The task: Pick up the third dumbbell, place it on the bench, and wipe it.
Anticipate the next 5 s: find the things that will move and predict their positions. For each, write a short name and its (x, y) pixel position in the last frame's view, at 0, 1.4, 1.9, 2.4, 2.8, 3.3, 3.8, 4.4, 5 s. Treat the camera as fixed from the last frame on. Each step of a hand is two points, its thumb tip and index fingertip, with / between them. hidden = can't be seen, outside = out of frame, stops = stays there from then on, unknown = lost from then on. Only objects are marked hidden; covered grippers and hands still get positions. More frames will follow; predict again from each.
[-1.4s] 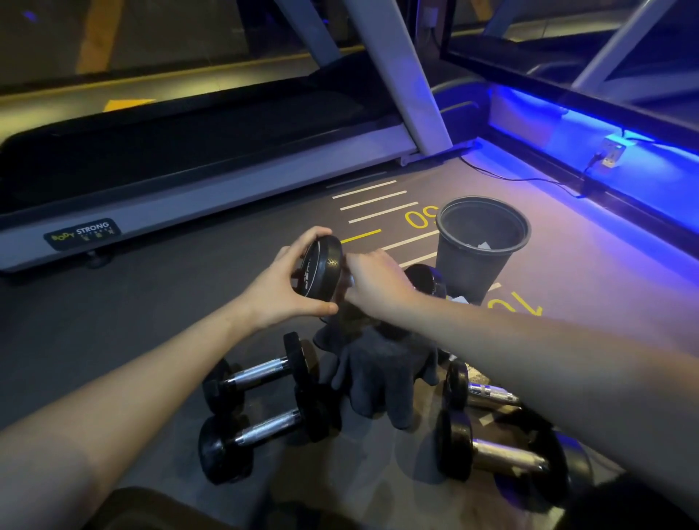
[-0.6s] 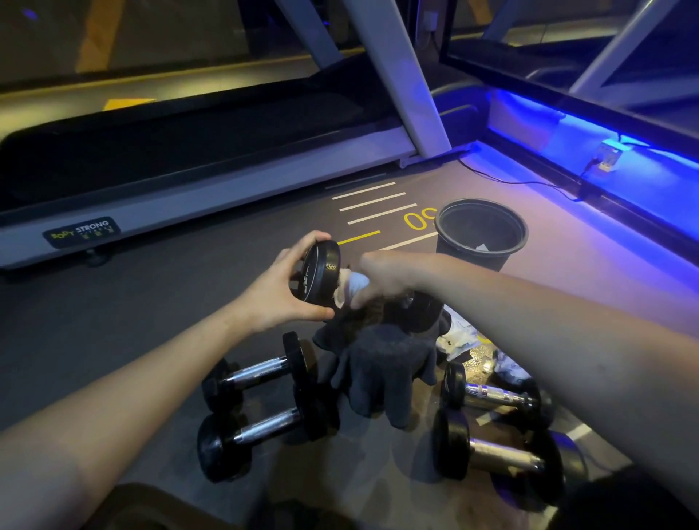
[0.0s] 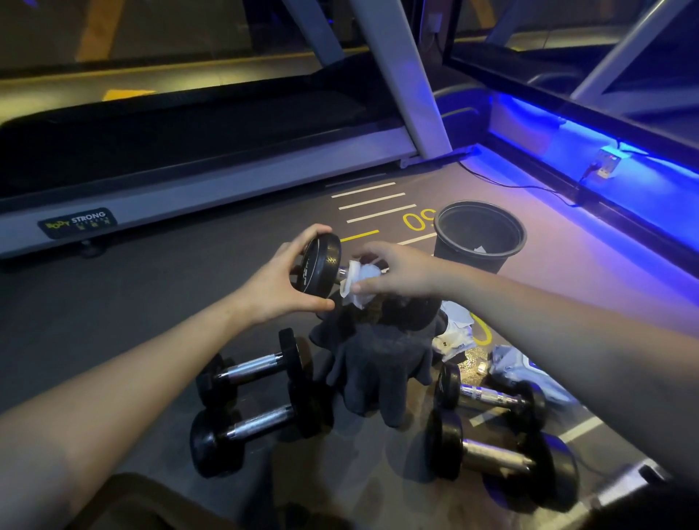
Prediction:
white wet wipe: (360, 282) (358, 283) (350, 285) (362, 290) (377, 288) (381, 289) (397, 295) (389, 292) (398, 290)
right hand: (353, 289)/(353, 258) (357, 305)/(359, 298) (350, 297)/(353, 284) (369, 297)/(377, 284) (367, 318)/(374, 273) (378, 301)/(373, 283) (397, 310)/(392, 292) (393, 306)/(403, 282) (391, 309)/(402, 284)

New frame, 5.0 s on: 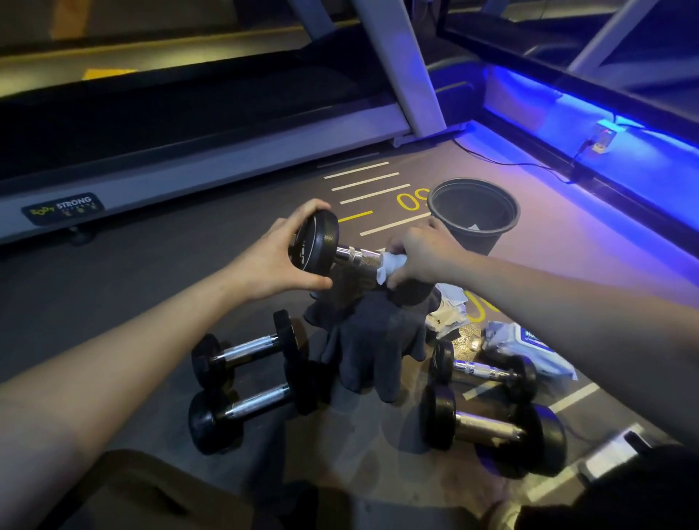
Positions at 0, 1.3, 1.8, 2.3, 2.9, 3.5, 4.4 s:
small black dumbbell with ringed chrome handle: (365, 259) (368, 263) (357, 263) (357, 265) (347, 270) (258, 299) (237, 346)
white wet wipe: (390, 267) (393, 272) (404, 255) (418, 243) (395, 255) (305, 274) (270, 320)
left hand: (331, 285)/(332, 208) (334, 289)/(335, 212) (324, 289)/(323, 217) (319, 293)/(320, 223) (301, 299)/(311, 236) (221, 344)/(215, 276) (205, 390)/(202, 336)
right hand: (384, 286)/(395, 261) (389, 287)/(396, 271) (401, 265)/(399, 249) (406, 252)/(425, 242) (391, 274)/(397, 243) (307, 291)/(303, 262) (274, 334)/(269, 314)

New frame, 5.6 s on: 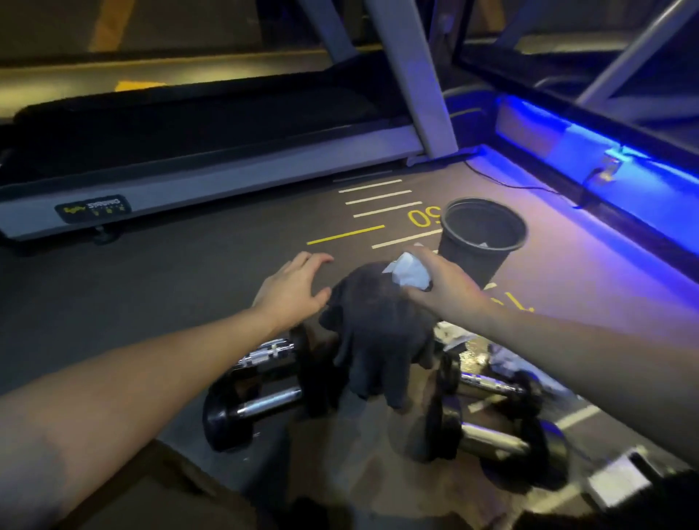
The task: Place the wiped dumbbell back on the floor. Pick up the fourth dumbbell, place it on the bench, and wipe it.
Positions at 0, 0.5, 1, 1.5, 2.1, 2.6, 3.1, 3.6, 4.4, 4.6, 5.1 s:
large black dumbbell with chrome handle: (495, 440) (495, 440) (495, 440) (493, 437) (490, 439) (517, 416) (520, 306) (407, 266) (400, 270) (400, 270) (399, 248)
white wet wipe: (408, 271) (545, 315) (548, 411) (546, 440) (540, 433) (569, 407) (599, 301) (464, 246) (456, 260) (455, 259) (461, 245)
left hand: (329, 288)/(331, 256) (462, 330)/(467, 301) (487, 405)/(487, 378) (473, 439)/(467, 401) (466, 433)/(460, 394) (489, 419)/(482, 381) (488, 301)/(484, 258) (371, 270)/(365, 234) (364, 293)/(350, 228) (362, 290)/(349, 233) (360, 260)/(342, 198)
right hand: (405, 290)/(404, 252) (542, 336)/(544, 297) (541, 429)/(541, 401) (539, 466)/(538, 421) (528, 454)/(529, 416) (564, 426)/(558, 389) (569, 316)/(582, 276) (449, 266)/(455, 222) (441, 274)/(446, 238) (443, 274)/(449, 239) (444, 259)/(452, 218)

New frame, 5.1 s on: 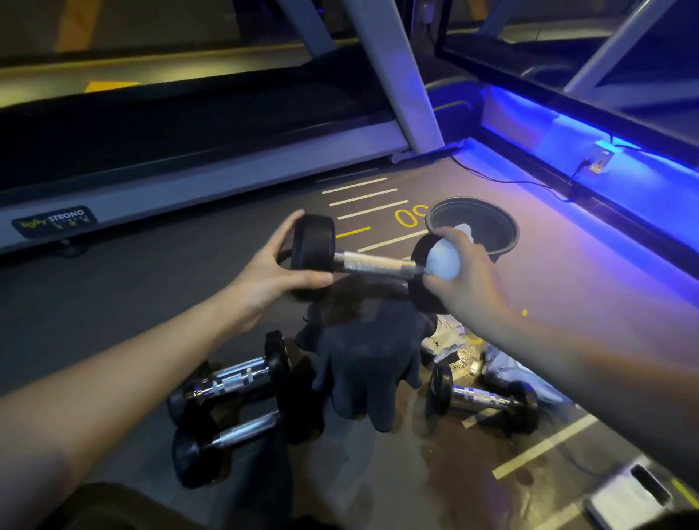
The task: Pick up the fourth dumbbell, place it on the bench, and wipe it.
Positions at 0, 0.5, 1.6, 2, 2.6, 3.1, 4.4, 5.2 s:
large black dumbbell with chrome handle: (376, 264) (346, 276) (362, 271) (361, 272) (359, 272) (358, 277) stops
white wet wipe: (444, 258) (411, 278) (332, 263) (330, 273) (334, 267) (328, 286) (331, 265) (331, 265)
left hand: (329, 283)/(310, 211) (294, 269)/(280, 211) (309, 274)/(295, 205) (306, 277)/(293, 207) (306, 277)/(293, 206) (308, 276)/(298, 204) stops
right hand: (427, 275)/(434, 229) (387, 292)/(407, 251) (308, 294)/(337, 220) (296, 296)/(308, 248) (320, 275)/(328, 253) (313, 267)/(329, 266) (313, 281)/(331, 274) (306, 286)/(318, 257)

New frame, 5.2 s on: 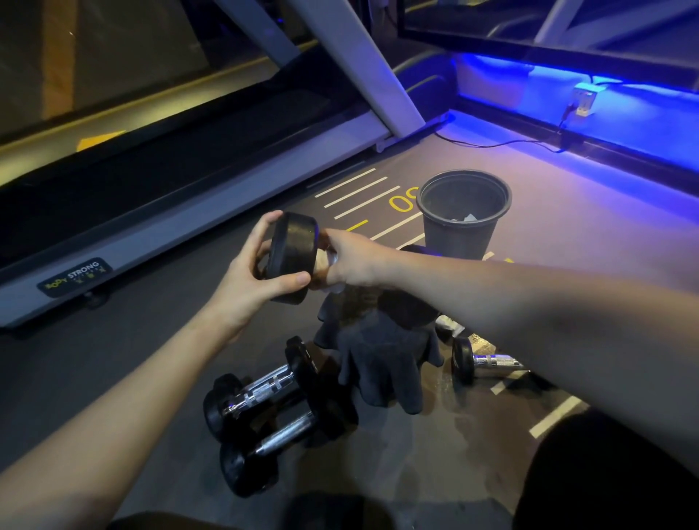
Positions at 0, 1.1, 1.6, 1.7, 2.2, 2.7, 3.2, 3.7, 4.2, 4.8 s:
white wet wipe: (327, 263) (326, 264) (332, 263) (334, 263) (331, 268) (368, 282) (338, 270) (374, 284) (391, 285) (401, 286)
right hand: (308, 288)/(313, 258) (315, 266)/(326, 269) (316, 286)/(318, 260) (316, 283)/(321, 250) (322, 272)/(332, 267) (376, 288)/(384, 274) (338, 282)/(355, 272) (376, 296)/(388, 277) (382, 295)/(380, 259) (396, 296)/(403, 280)

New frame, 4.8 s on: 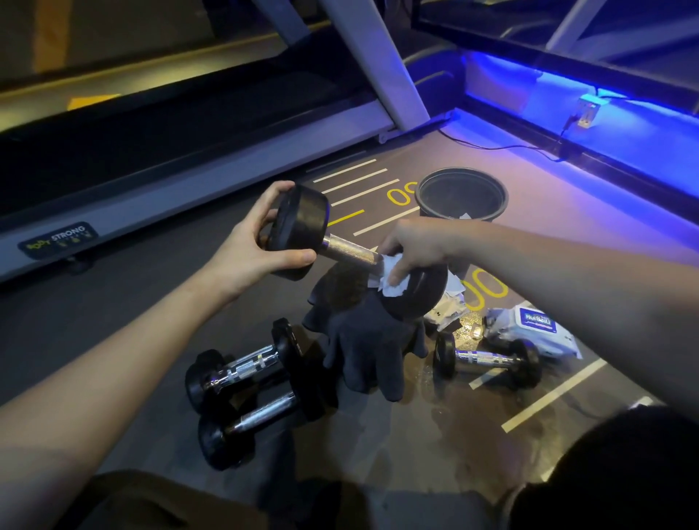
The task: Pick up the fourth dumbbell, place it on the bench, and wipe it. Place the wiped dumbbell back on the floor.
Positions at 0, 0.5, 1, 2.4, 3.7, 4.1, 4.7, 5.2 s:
large black dumbbell with chrome handle: (354, 254) (360, 254) (353, 254) (357, 258) (307, 286) (222, 364) (258, 455) (278, 476)
white wet wipe: (393, 274) (384, 272) (394, 268) (422, 245) (371, 253) (285, 320) (304, 414) (320, 435)
left hand: (312, 259)/(299, 187) (322, 261)/(309, 181) (314, 258)/(298, 186) (310, 260)/(293, 191) (262, 309)/(250, 249) (173, 410)/(157, 336) (225, 495)/(210, 436) (251, 515)/(231, 460)
right hand: (387, 283)/(396, 268) (377, 278)/(389, 256) (381, 285)/(392, 264) (409, 248)/(428, 228) (358, 286)/(368, 225) (273, 354)/(280, 292) (289, 442)/(304, 388) (314, 455)/(317, 414)

